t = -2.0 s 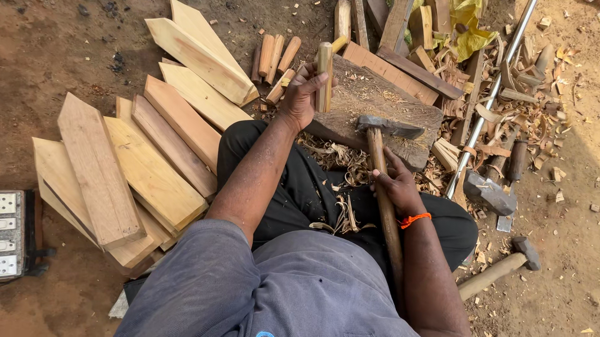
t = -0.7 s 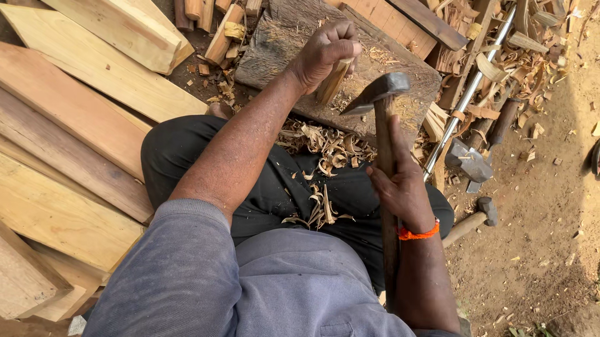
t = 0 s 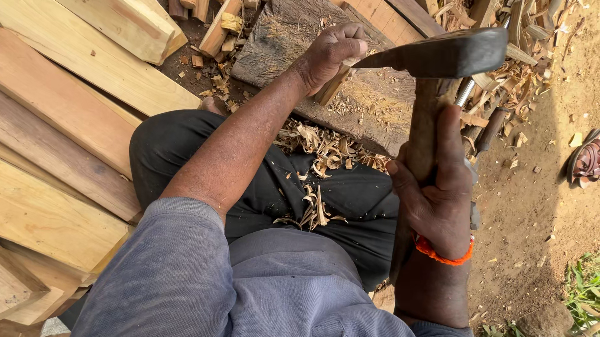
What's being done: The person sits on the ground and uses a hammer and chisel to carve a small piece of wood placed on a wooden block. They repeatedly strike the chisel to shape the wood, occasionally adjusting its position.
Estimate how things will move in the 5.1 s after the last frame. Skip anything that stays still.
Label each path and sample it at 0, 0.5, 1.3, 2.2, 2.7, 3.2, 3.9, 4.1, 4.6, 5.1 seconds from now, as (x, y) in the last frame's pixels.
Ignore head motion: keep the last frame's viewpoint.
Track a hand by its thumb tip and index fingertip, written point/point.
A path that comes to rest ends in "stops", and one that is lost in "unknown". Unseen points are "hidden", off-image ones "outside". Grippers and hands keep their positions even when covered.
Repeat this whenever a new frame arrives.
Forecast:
adze with metal head and wooden handle: (427, 126) (410, 123) (372, 127) (426, 126) (398, 117) (379, 115) (392, 124) (365, 120) stops
small wooden peg: (334, 83) (331, 83) (333, 80) (331, 83) (328, 84) (323, 84) (325, 87) (322, 84) (324, 73) (321, 65)
left hand: (364, 51)/(351, 53) (360, 47)/(350, 52) (354, 37)/(348, 44) (366, 44)/(347, 57) (368, 47)/(354, 61) (363, 41)/(352, 54) (360, 41)/(351, 51) (359, 33)/(349, 45) (351, 30)/(341, 43) (348, 23)/(339, 36)
right hand: (391, 166)/(448, 109) (381, 166)/(426, 115) (357, 157)/(378, 103) (386, 168)/(442, 109) (375, 156)/(417, 94) (364, 151)/(397, 91) (366, 164)/(403, 106) (353, 153)/(377, 91) (356, 156)/(379, 99) (351, 161)/(374, 106)

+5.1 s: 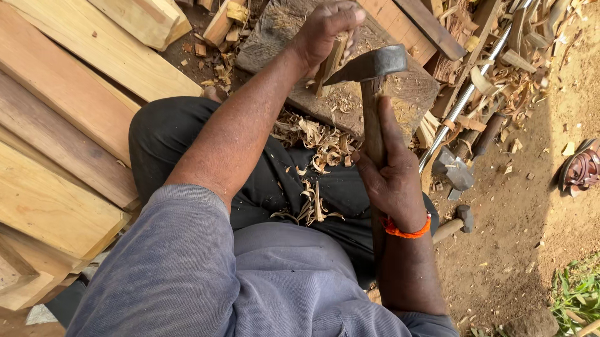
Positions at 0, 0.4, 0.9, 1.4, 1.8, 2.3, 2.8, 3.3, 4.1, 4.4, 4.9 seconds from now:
adze with metal head and wooden handle: (372, 120) (362, 129) (423, 112) (383, 114) (365, 120) (352, 129) (372, 122) (370, 130) (353, 135) (369, 127) (397, 113)
small wooden peg: (331, 64) (331, 64) (338, 80) (333, 80) (333, 74) (330, 74) (334, 72) (333, 72) (329, 84) (334, 75) (335, 78)
left hand: (361, 24)/(350, 37) outside/(349, 34) (380, 37)/(377, 54) (377, 34)/(366, 52) (375, 29)/(357, 48) (369, 26)/(355, 44) (365, 24)/(361, 39) (360, 27)/(350, 43) (365, 25)/(344, 46) (361, 11)/(351, 51) (371, 24)/(355, 55)
right hand: (357, 160)/(384, 107) (349, 164)/(373, 115) (394, 155)/(443, 93) (370, 152)/(407, 91) (358, 155)/(379, 97) (347, 159)/(363, 100) (357, 155)/(381, 99) (355, 165)/(381, 113) (345, 163)/(363, 115) (360, 160)/(383, 104) (373, 150)/(413, 88)

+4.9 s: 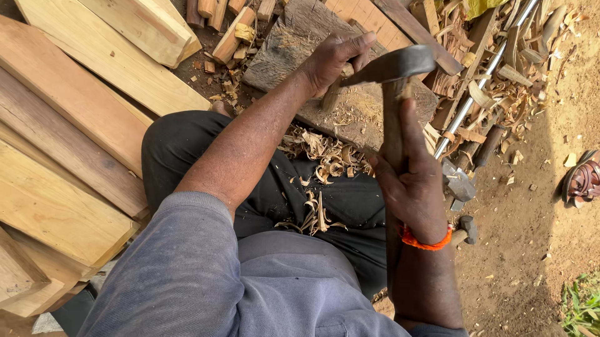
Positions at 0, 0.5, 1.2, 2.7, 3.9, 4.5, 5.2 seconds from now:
adze with metal head and wooden handle: (393, 122) (379, 128) (359, 130) (360, 134) (364, 132) (375, 137) (404, 128)
right hand: (370, 157)/(407, 98) (366, 165)/(392, 113) (355, 163)/(377, 107) (350, 163)/(370, 107) (360, 165)/(375, 113) (365, 171)/(390, 117) (378, 168)/(421, 115)

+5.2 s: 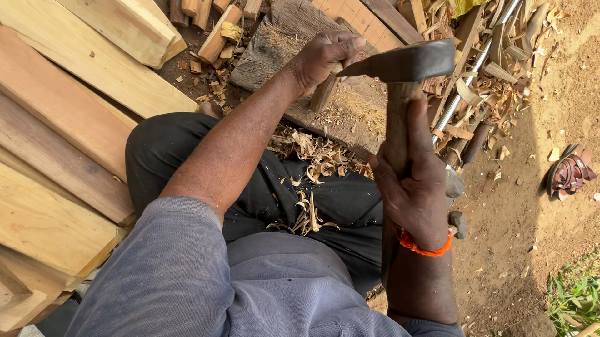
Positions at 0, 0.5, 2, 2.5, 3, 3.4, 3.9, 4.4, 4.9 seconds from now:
adze with metal head and wooden handle: (398, 124) (376, 127) (351, 128) (363, 129) (376, 125) (366, 129) (376, 130) (364, 135) (372, 149)
left hand: (361, 46)/(344, 65) (357, 39)/(340, 62) (356, 27)/(354, 45) (351, 28)/(349, 47) (348, 29)/(339, 51) (349, 28)/(338, 48) (351, 36)/(335, 55) (350, 34)/(336, 55) (342, 13)/(344, 52)
right hand: (373, 165)/(415, 110) (359, 163)/(387, 108) (346, 154)/(363, 101) (348, 158)/(370, 105) (361, 159)/(390, 107) (356, 163)/(379, 113) (360, 165)/(387, 115) (354, 169)/(374, 120) (358, 175)/(383, 131)

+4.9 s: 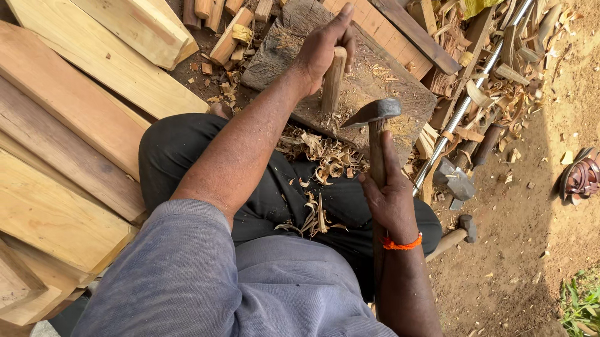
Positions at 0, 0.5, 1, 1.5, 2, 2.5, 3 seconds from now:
adze with metal head and wooden handle: (377, 150) (423, 140) (418, 135) (379, 135) (351, 139) (350, 144) (354, 139)
small wooden peg: (334, 81) (334, 95) (331, 97) (328, 96) (328, 89) (326, 92) (328, 87)
left hand: (348, 13)/(349, 52) (364, 42)/(348, 78) (363, 41)/(346, 74) (360, 41)/(344, 77) (359, 38)/(344, 73) (358, 41)/(344, 73) (356, 32)/(345, 66)
right hand: (362, 176)/(388, 132) (391, 174)/(442, 122) (383, 172)/(433, 109) (357, 166)/(379, 114) (351, 169)/(367, 114) (343, 170)/(360, 115) (348, 164)/(364, 114)

